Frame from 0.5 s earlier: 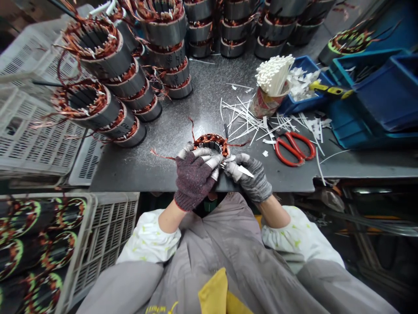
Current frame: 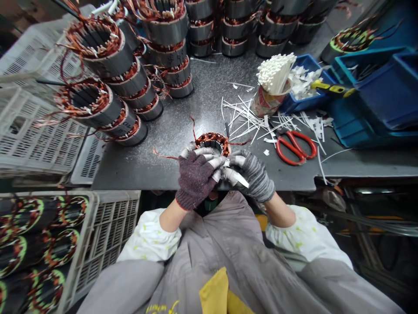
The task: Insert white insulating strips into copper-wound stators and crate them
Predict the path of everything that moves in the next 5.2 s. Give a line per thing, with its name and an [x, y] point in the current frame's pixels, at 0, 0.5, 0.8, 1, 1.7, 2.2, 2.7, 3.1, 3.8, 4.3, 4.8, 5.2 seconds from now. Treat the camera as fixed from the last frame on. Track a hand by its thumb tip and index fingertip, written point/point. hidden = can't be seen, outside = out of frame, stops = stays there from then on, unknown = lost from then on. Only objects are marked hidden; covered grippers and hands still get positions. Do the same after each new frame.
copper-wound stator: [212, 151] [212, 151] [212, 152] [219, 158] [213, 152] [213, 155] [210, 152] stops
white insulating strip: hidden hidden hidden hidden hidden hidden hidden hidden hidden [229, 176] [224, 164] [226, 163]
left hand: [220, 170]/[223, 160] [222, 170]/[225, 160] [213, 169]/[213, 164] [219, 173]/[220, 168] [213, 172]/[215, 168] [213, 179]/[222, 173] [213, 170]/[220, 161] [213, 169]/[219, 163] [212, 168]/[219, 161] [214, 167]/[216, 163] [217, 163]/[221, 158] [218, 165]/[221, 158]
right hand: [222, 166]/[222, 164] [227, 170]/[228, 174] [231, 164]/[225, 170] [236, 165]/[230, 165] [221, 160]/[217, 159] [222, 157]/[217, 157] [266, 83]/[267, 80] [286, 72]/[288, 75] [315, 59]/[316, 58] [245, 200]/[241, 201] [227, 164]/[228, 165] [228, 163]/[229, 164]

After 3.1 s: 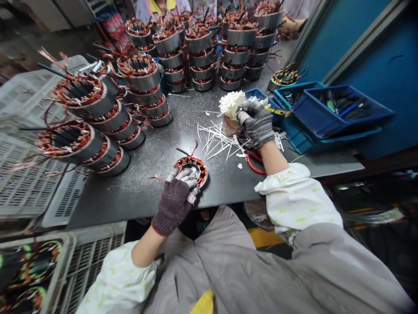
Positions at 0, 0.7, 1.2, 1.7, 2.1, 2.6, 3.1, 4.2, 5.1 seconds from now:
copper-wound stator: [191, 174] [188, 174] [190, 172] [189, 173] [189, 172] [188, 173] [189, 172] [182, 176] [185, 176]
white insulating strip: hidden hidden [209, 195] [202, 184] [205, 182] [214, 187] [223, 192] [182, 139] [180, 141]
left hand: [194, 189]/[198, 183] [193, 188]/[198, 181] [194, 187]/[197, 183] [196, 183]/[199, 178] [197, 185]/[200, 178] [202, 188]/[203, 180] [202, 184]/[199, 180] [189, 193]/[193, 182] [191, 191]/[193, 182]
right hand: [239, 106]/[242, 108] [253, 99]/[254, 98] [225, 215]/[221, 217] [205, 183]/[207, 184] [206, 182]/[208, 183] [204, 184]/[207, 185] [198, 182]/[196, 178] [237, 116]/[234, 117] [213, 210]/[203, 212]

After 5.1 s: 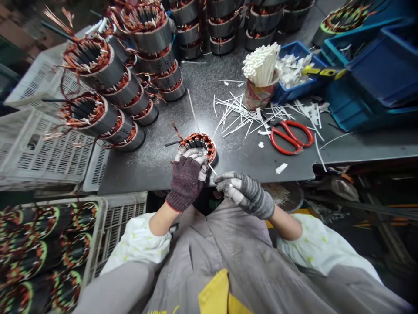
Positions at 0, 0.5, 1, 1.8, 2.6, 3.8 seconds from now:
copper-wound stator: [197, 152] [196, 151] [194, 153] [194, 152] [203, 159] [202, 154]
red-handled scissors: [289, 136] [289, 136] [289, 136] [289, 136] [289, 136] [267, 160]
white insulating strip: [193, 112] [193, 110] [196, 112] [196, 110] hidden [239, 146]
white insulating strip: [213, 171] [208, 171] [211, 166] [224, 178] hidden [203, 151]
left hand: [204, 167]/[207, 159] [203, 163]/[195, 145] [205, 166]/[209, 156] [208, 167]/[209, 160] [212, 177]/[213, 170] [206, 166]/[206, 163]
right hand: [226, 188]/[215, 188] [215, 182]/[205, 179] [213, 167]/[216, 166] [242, 143]/[223, 149] [216, 157]/[215, 159] [253, 166]/[259, 150]

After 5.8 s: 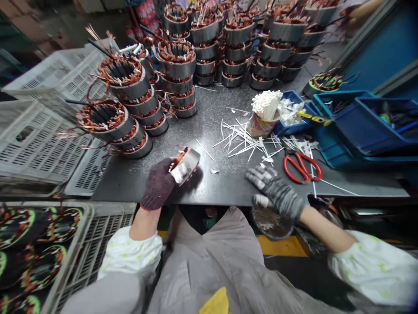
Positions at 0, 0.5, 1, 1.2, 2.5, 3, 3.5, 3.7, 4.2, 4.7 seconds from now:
copper-wound stator: [185, 167] [156, 175] [174, 127] [180, 125] stops
copper-wound stator: [239, 30] [239, 30] [239, 30] [239, 30] [239, 30] [239, 30] [239, 30] [239, 30] [232, 68] [233, 61]
stack of copper-wound stators: [234, 64] [234, 64] [234, 64] [234, 64] [236, 76] [248, 75] [248, 75] [248, 75] [232, 92] [236, 98]
left hand: [189, 166]/[186, 168] [171, 184]/[165, 176] [188, 136]/[183, 132] unknown
right hand: [252, 193]/[246, 175] [209, 146]/[208, 138] [231, 162]/[226, 157] [239, 159]/[233, 153] [237, 161]/[229, 155] [238, 159]/[231, 155] [238, 160]/[230, 155] stops

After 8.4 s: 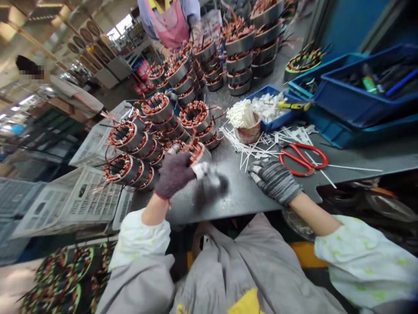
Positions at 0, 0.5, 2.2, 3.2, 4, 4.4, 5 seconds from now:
copper-wound stator: hidden [212, 187] [209, 186] [209, 190] [207, 193] [207, 189] [203, 190]
right hand: [251, 174]/[249, 171] [236, 196]/[231, 180] [200, 169]/[202, 164] [233, 191]/[219, 181] [213, 208]/[212, 201] [204, 205]/[203, 201] [243, 123]/[244, 122]

